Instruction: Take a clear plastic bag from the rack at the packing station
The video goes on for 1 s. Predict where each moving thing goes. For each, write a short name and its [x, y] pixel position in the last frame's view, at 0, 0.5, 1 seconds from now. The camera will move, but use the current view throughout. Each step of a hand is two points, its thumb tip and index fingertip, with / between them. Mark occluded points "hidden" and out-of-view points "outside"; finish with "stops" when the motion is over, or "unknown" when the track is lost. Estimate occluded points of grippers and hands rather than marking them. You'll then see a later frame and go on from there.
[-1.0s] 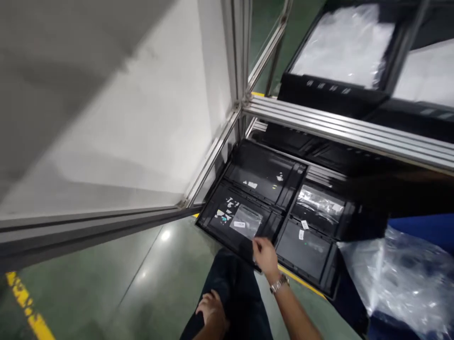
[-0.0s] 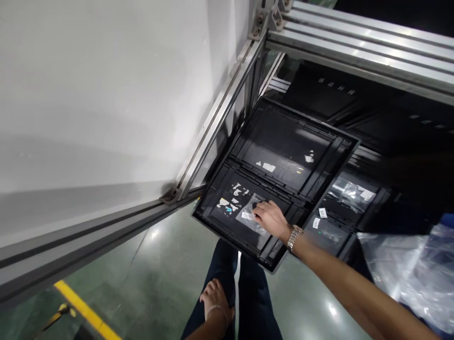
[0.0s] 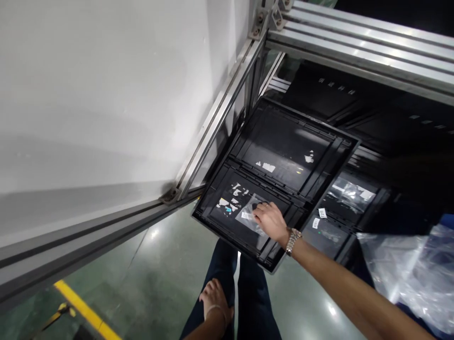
small white label: [247, 215] [310, 200] [338, 222]
left hand: [226, 310]/[213, 279] [239, 310]/[225, 280] [225, 284]/[225, 269]
right hand: [249, 219]/[253, 218] [301, 208]/[304, 210] [296, 214]/[298, 210]

